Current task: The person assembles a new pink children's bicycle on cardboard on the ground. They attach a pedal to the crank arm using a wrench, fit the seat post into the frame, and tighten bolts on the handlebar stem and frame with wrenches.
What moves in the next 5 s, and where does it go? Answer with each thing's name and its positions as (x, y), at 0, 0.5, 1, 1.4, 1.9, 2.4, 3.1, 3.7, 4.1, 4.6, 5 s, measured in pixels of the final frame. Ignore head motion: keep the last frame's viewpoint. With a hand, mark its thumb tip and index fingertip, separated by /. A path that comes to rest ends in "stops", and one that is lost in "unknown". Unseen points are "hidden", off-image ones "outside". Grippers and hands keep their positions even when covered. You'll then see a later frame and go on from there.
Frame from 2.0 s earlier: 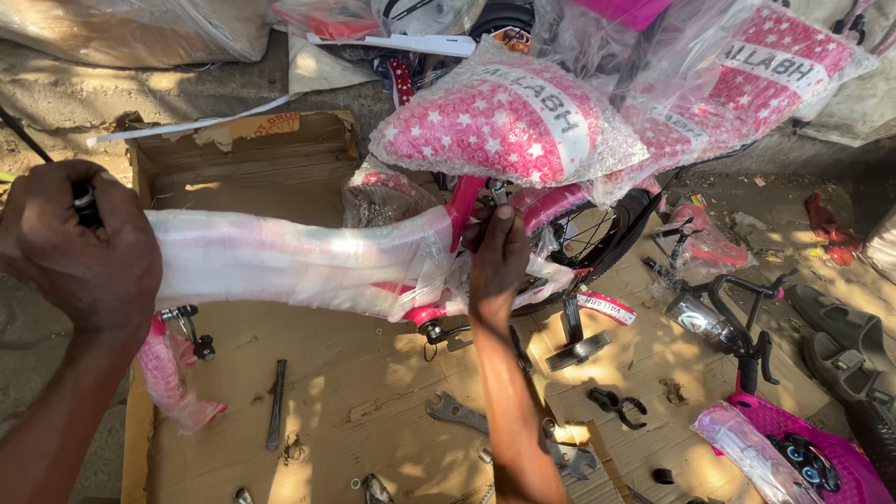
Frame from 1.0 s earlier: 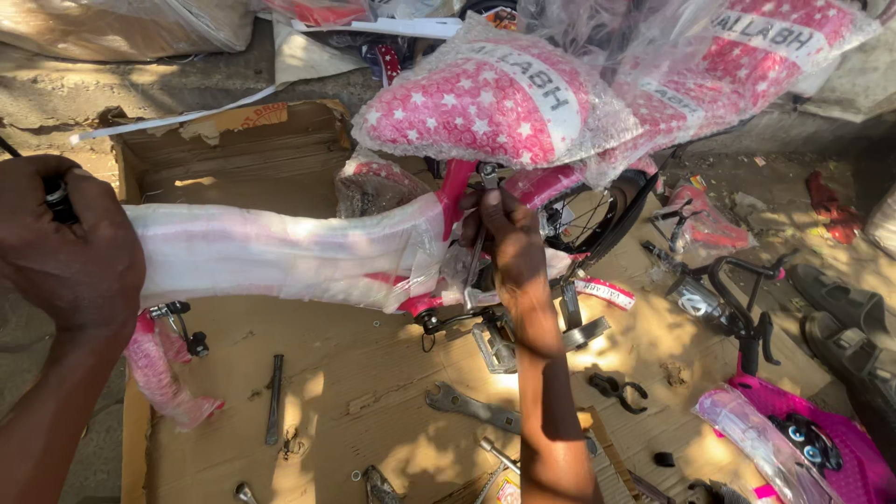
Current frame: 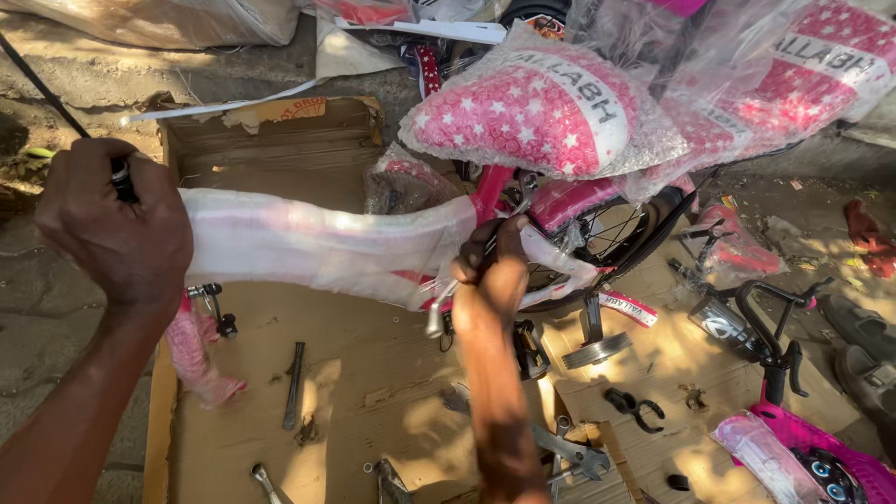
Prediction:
pink children's bicycle in plastic wrap: (445, 241) (428, 235) (442, 239) (443, 241) (439, 238) (379, 247) (448, 238) (448, 236) (443, 238) (395, 252) (444, 241)
long steel offset ring spanner: (479, 266) (468, 247) (483, 267) (501, 242) (487, 254) (438, 196) (513, 230) (513, 237) (519, 237) (427, 251) (504, 264)
right hand: (525, 217)/(492, 236) (521, 211)/(473, 238) (528, 224)/(490, 258) (528, 211)/(496, 249) (532, 215)/(495, 252) (514, 178)/(470, 201) (536, 209)/(499, 246) (533, 216)/(507, 254) (542, 217)/(504, 249) (459, 214)/(415, 243) (536, 227)/(504, 242)

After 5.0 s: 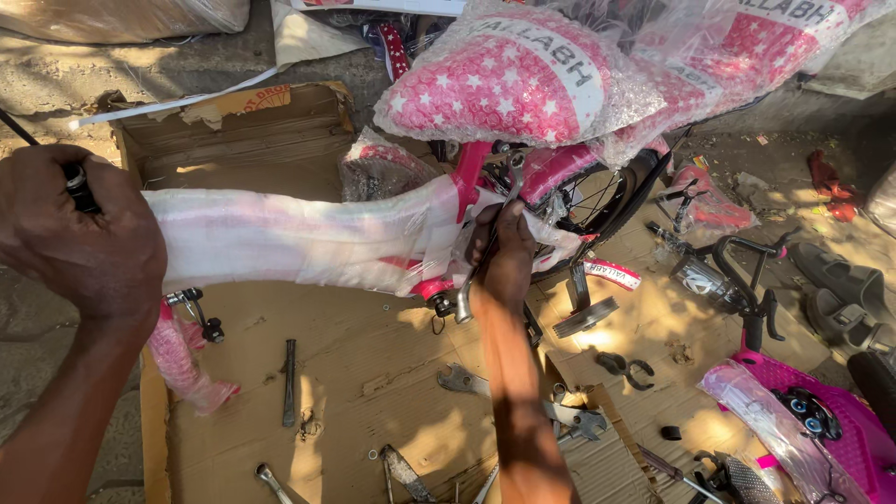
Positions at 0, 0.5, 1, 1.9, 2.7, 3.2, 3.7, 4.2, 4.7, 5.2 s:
pink children's bicycle in plastic wrap: (427, 224) (428, 216) (430, 208) (424, 224) (425, 223) (422, 223) (380, 236) (428, 215) (427, 219) (351, 234)
long steel offset ring spanner: (490, 241) (488, 219) (466, 212) (467, 307) (494, 190) (493, 197) (427, 185) (494, 220) (490, 214) (412, 164)
left hand: (81, 204)/(93, 199) (75, 189)/(90, 185) (77, 188)/(85, 195) (339, 86)/(315, 48) (518, 26)/(474, 41) (257, 40)/(220, 19) (92, 145)/(103, 193) (88, 158)/(113, 192) (77, 151)/(100, 193) (70, 153)/(97, 195)
right hand: (518, 201)/(488, 219) (516, 187)/(480, 206) (509, 189)/(465, 221) (474, 265)/(460, 268) (500, 166)/(483, 173) (494, 185)/(469, 202) (491, 139)/(463, 137) (518, 186)/(489, 215) (507, 197)/(472, 223) (455, 151)/(433, 169)

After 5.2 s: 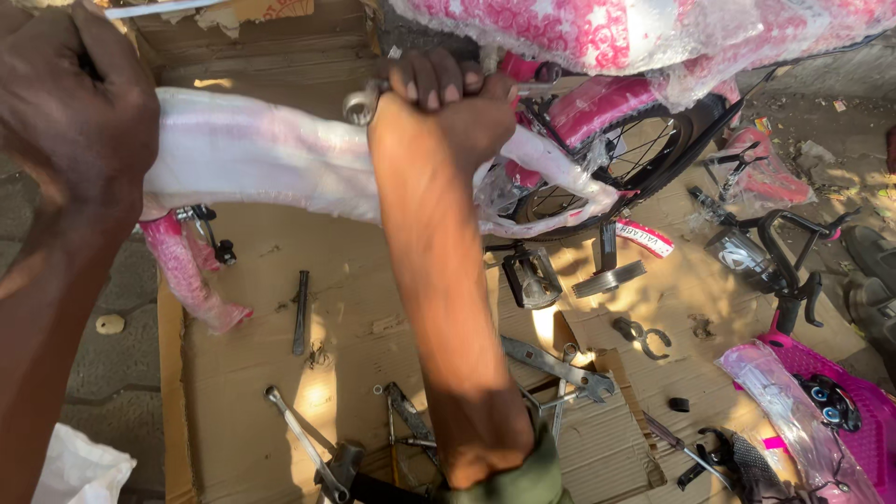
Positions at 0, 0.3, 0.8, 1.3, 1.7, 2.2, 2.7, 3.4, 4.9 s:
pink children's bicycle in plastic wrap: (371, 168) (444, 149) (442, 146) (443, 150) (447, 157) (451, 163) (360, 172) (450, 165) (450, 168)
long steel offset ring spanner: (441, 92) (482, 161) (479, 160) (482, 168) (489, 170) (528, 168) (459, 128) (498, 174) (500, 170)
left hand: (71, 45)/(103, 96) (83, 48)/(108, 95) (74, 57)/(97, 97) (73, 60)/(106, 97) (71, 60)/(97, 101) (67, 58)/(95, 106) (77, 39)/(101, 84) (77, 53)/(103, 88) (99, 87)/(102, 105)
right hand: (491, 81)/(464, 99) (510, 147)/(469, 178) (517, 141)/(467, 170) (513, 136)/(472, 180) (510, 164)/(475, 194) (546, 153)/(511, 190) (503, 102)/(460, 128) (525, 162)/(482, 195) (519, 158)/(480, 192)

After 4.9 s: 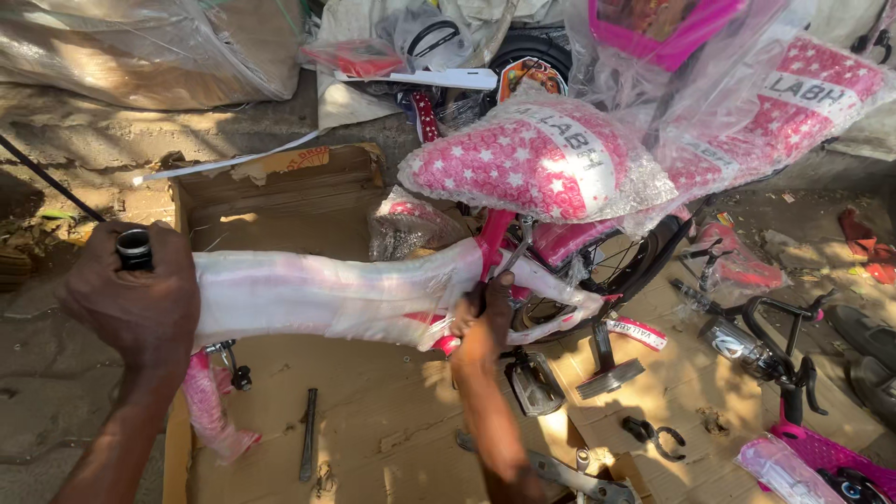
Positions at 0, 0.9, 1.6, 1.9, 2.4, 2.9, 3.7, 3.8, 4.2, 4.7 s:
long steel offset ring spanner: (494, 283) (503, 286) (493, 299) (526, 289) (534, 282) (513, 289) (476, 286) (495, 289) (523, 286) (543, 284)
right hand: (510, 272)/(478, 304) (518, 282)/(500, 305) (514, 280)/(481, 324) (533, 276)/(514, 317) (539, 280)/(515, 309) (503, 289)/(483, 315) (493, 276)/(464, 313) (501, 293)/(465, 327) (522, 287)/(507, 330) (535, 290)/(516, 330)

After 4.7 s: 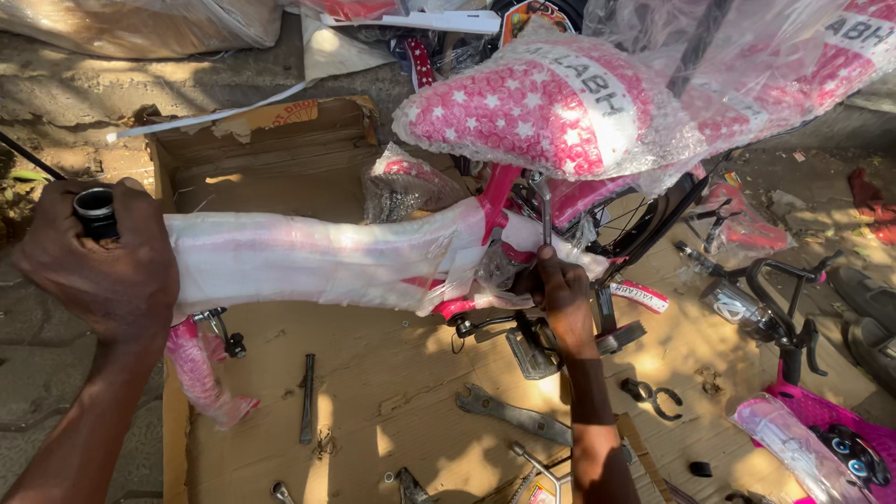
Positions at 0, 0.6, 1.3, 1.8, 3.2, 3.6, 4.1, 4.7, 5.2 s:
pink children's bicycle in plastic wrap: (454, 245) (427, 259) (445, 244) stops
long steel offset ring spanner: (546, 246) (462, 161) (521, 266) (534, 248) (524, 260) (533, 249) (470, 245) (508, 264) (536, 243)
right hand: (538, 253)/(517, 294) (467, 159)/(462, 181) (525, 269)/(504, 311) (530, 255)/(514, 291) (528, 261)/(513, 307) (539, 245)/(516, 282) (479, 234)/(441, 277) (524, 263)/(485, 311) (536, 257)/(529, 238)

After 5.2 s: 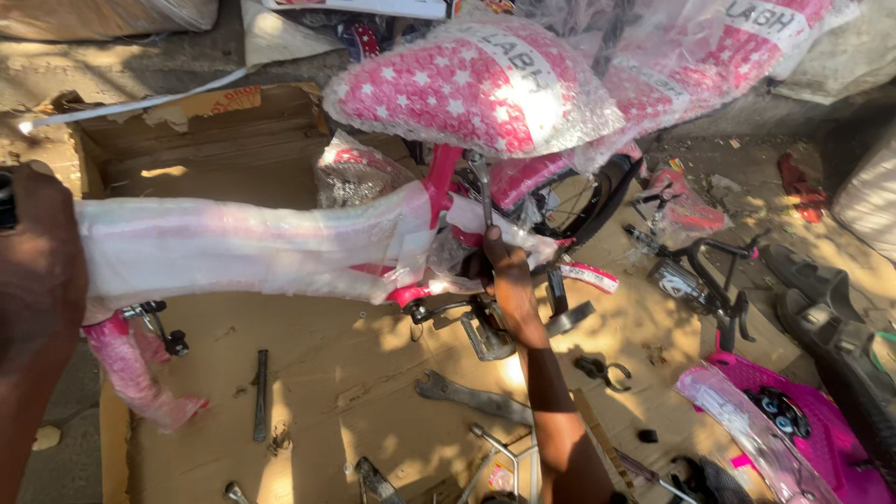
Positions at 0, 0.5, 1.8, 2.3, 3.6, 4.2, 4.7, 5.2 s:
long steel offset ring spanner: (489, 228) (491, 235) (487, 251) (472, 236) (398, 398) (404, 378) stops
left hand: (43, 205)/(47, 221) (62, 225)/(64, 230) (44, 209)/(34, 221) (42, 211)/(37, 232) (40, 184)/(37, 204) (31, 352)/outside (324, 430)/(311, 430) (325, 454)/(311, 454)
right hand: (488, 242)/(483, 224) (493, 235)/(479, 272) (485, 262)/(470, 300) (482, 235)/(464, 275) (405, 379)/(425, 348) (534, 378)/(518, 281) (357, 394)/(369, 352) (358, 384)/(362, 346)

